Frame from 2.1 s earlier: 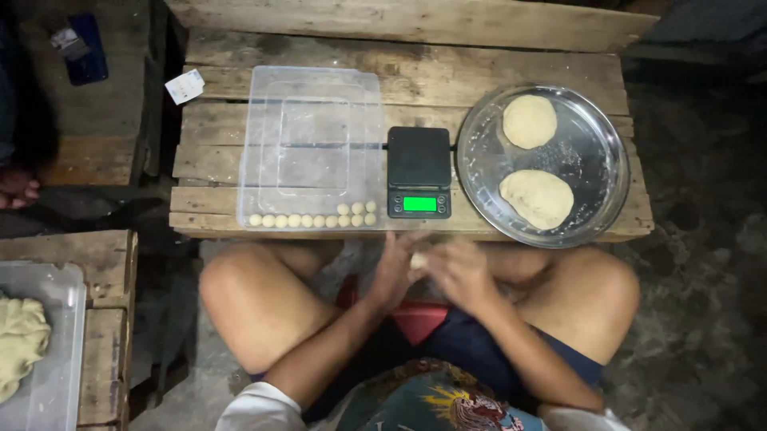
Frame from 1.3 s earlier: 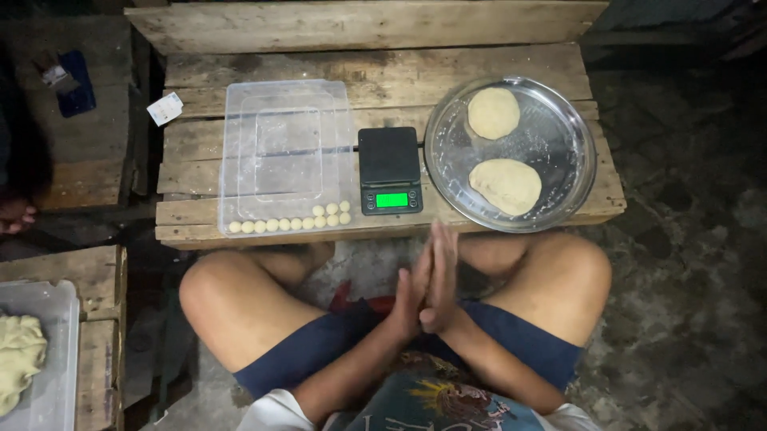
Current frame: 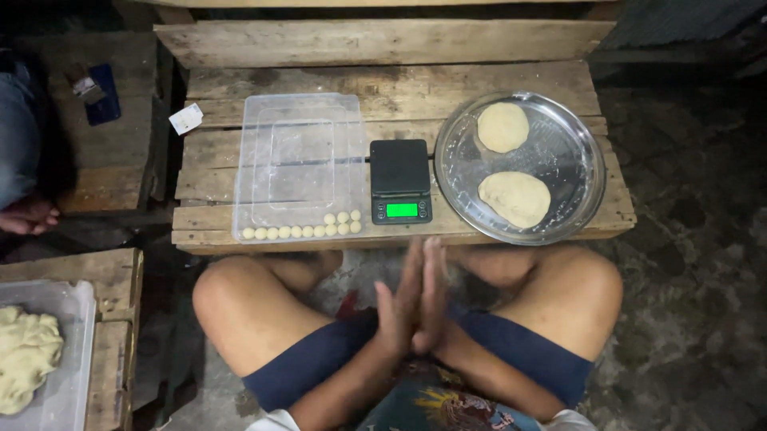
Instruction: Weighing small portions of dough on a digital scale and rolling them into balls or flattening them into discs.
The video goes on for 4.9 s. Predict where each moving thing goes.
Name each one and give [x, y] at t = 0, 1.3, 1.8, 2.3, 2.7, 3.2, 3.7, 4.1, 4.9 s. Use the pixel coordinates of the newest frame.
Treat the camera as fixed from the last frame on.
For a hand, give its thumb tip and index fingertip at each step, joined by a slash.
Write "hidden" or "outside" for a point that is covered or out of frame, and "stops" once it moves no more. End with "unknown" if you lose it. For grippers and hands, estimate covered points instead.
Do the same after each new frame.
left hand: [381, 285]/[417, 239] [388, 255]/[399, 225] [442, 253]/[411, 263] [424, 282]/[439, 261] [403, 279]/[413, 254] [417, 287]/[424, 254] [405, 316]/[417, 288] [400, 275]/[429, 277] [384, 272]/[384, 258]
right hand: [421, 342]/[430, 255] [400, 296]/[418, 257] [413, 303]/[430, 274] [423, 296]/[435, 256] [411, 299]/[421, 255] [410, 294]/[421, 249] [409, 295]/[425, 244] [404, 290]/[431, 266] [443, 275]/[461, 230]

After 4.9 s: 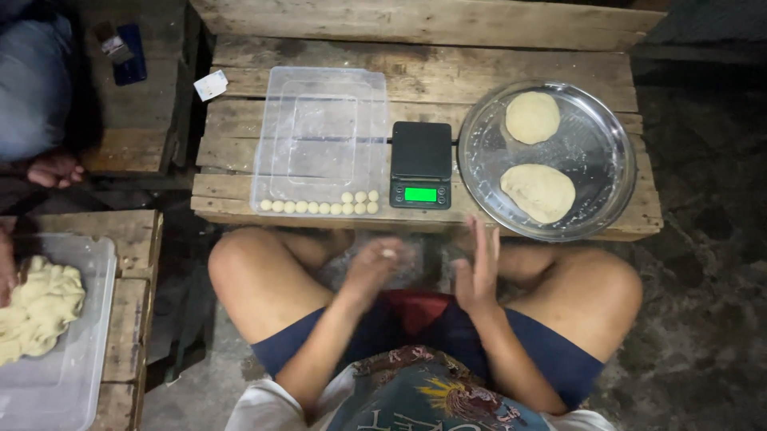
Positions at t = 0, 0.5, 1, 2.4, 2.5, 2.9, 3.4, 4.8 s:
small round dough ball: [388, 253] [309, 186] [330, 194] [336, 197] stops
left hand: [397, 257]/[399, 243] [314, 188]/[317, 182] [335, 197]/[335, 189] [446, 236]/[455, 226] [474, 223]/[482, 212] [511, 215]/[530, 165] [524, 204]/[536, 160] [531, 214]/[525, 180]
right hand: [459, 264]/[481, 220] [523, 246]/[541, 213] [512, 245]/[523, 218] [569, 215]/[590, 190] [548, 216]/[562, 193] [515, 203]/[519, 193] [525, 195]/[530, 188] [545, 208]/[576, 180]

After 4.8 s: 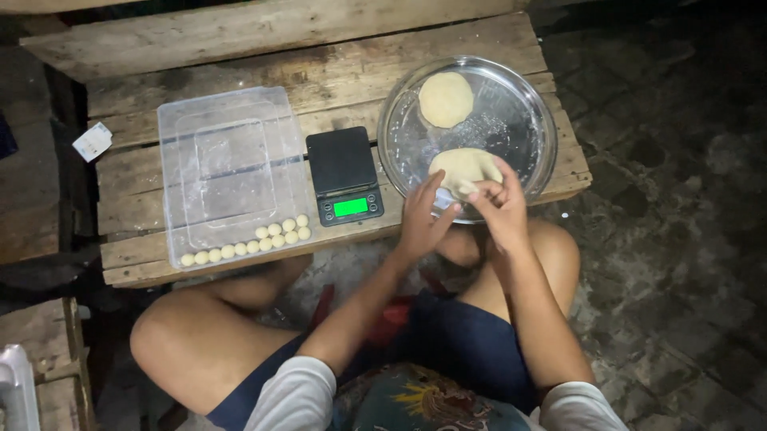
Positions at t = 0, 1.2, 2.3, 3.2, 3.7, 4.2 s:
small irregular dough piece: [469, 188] [338, 173] stops
left hand: [459, 207]/[445, 174] [345, 170]/[341, 163] [361, 206]/[362, 200] [385, 304]/[382, 301] [382, 299]/[377, 301] [383, 301]/[383, 297]
right hand: [473, 195]/[496, 160] [496, 179]/[496, 161] [457, 196]/[466, 174] [455, 189]/[459, 184] [457, 190]/[461, 183] [462, 191]/[465, 188]

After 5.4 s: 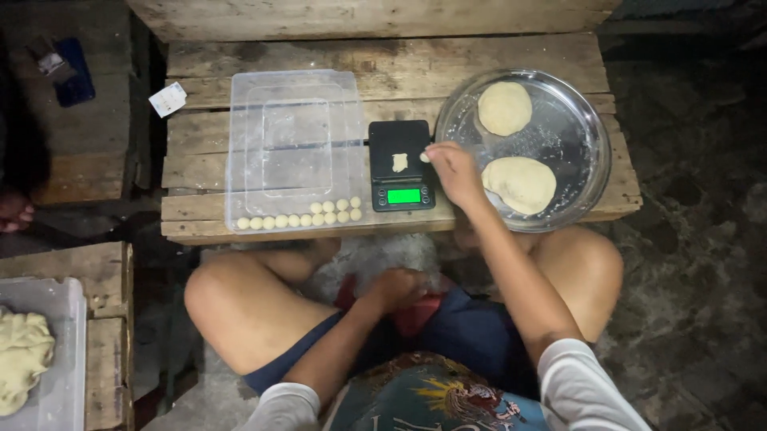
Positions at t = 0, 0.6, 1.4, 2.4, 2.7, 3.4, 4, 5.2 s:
tiny pinch of dough: [424, 157] [402, 158] hidden hidden hidden hidden hidden hidden
tiny pinch of dough: hidden hidden hidden hidden [523, 186] [452, 166] [432, 162] [422, 153]
right hand: [431, 153]/[425, 156] [401, 161]/[399, 162] [503, 190]/[510, 178] [518, 186]/[522, 187] [528, 182]/[525, 185] [462, 165]/[454, 164] [430, 161]/[434, 163] [418, 159]/[421, 152]

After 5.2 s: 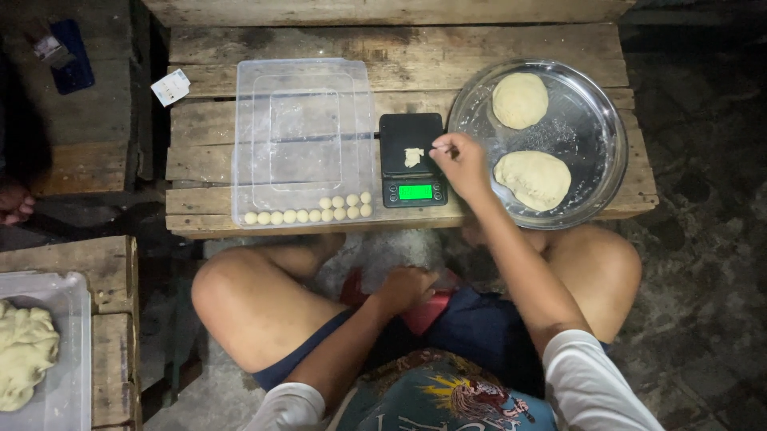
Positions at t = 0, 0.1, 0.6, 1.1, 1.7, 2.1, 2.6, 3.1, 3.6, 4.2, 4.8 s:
left hand: [433, 293]/[432, 283] [433, 294]/[431, 285] [429, 297]/[428, 285] [426, 291]/[421, 285] [435, 300]/[429, 290] [444, 304]/[440, 296] [443, 308]/[441, 300] [444, 304]/[439, 296] [435, 267]/[436, 260] [432, 250]/[439, 255] [427, 248]/[433, 255]
right hand: [432, 154]/[434, 147] [445, 156]/[448, 149] [508, 226]/[525, 223] [507, 221]/[531, 220] [524, 206]/[526, 206] [500, 193]/[503, 181] [438, 159]/[435, 144] [425, 150]/[424, 148] [504, 204]/[503, 202] [438, 260]/[437, 259] [434, 258]/[431, 250]

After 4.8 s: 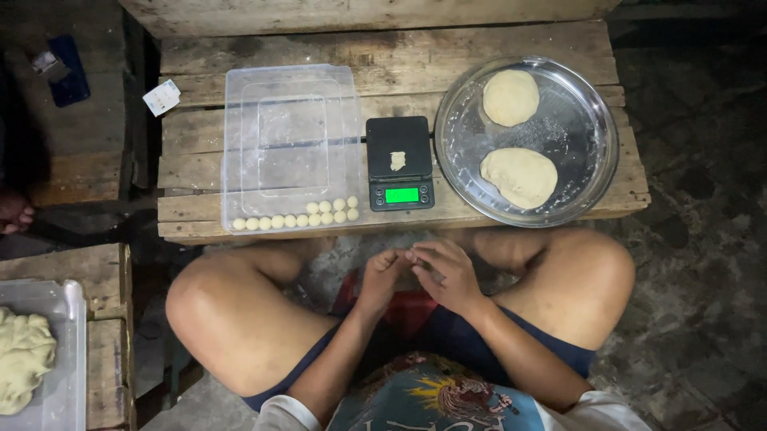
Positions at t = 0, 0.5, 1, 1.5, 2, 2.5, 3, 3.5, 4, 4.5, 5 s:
tiny pinch of dough: hidden hidden [445, 232] [451, 233] [448, 233] [529, 218] [548, 213] [515, 228] [503, 225] [509, 195] [491, 205]
left hand: [410, 251]/[417, 258] [412, 257]/[417, 260] [392, 170]/[385, 162] [394, 160]/[389, 165] [385, 161]/[387, 158] [402, 286]/[397, 286] [415, 288]/[420, 286] [418, 285]/[420, 284] [414, 285]/[416, 284] [415, 283]/[410, 284] [412, 282]/[405, 286]
right hand: [415, 261]/[411, 253] [418, 256]/[416, 256] [449, 238]/[445, 231] [459, 233]/[452, 230] [458, 233]/[449, 228] [512, 211]/[526, 224] [556, 207]/[553, 210] [523, 208]/[526, 202] [506, 208]/[511, 202] [506, 199]/[508, 193] [488, 206]/[488, 201]

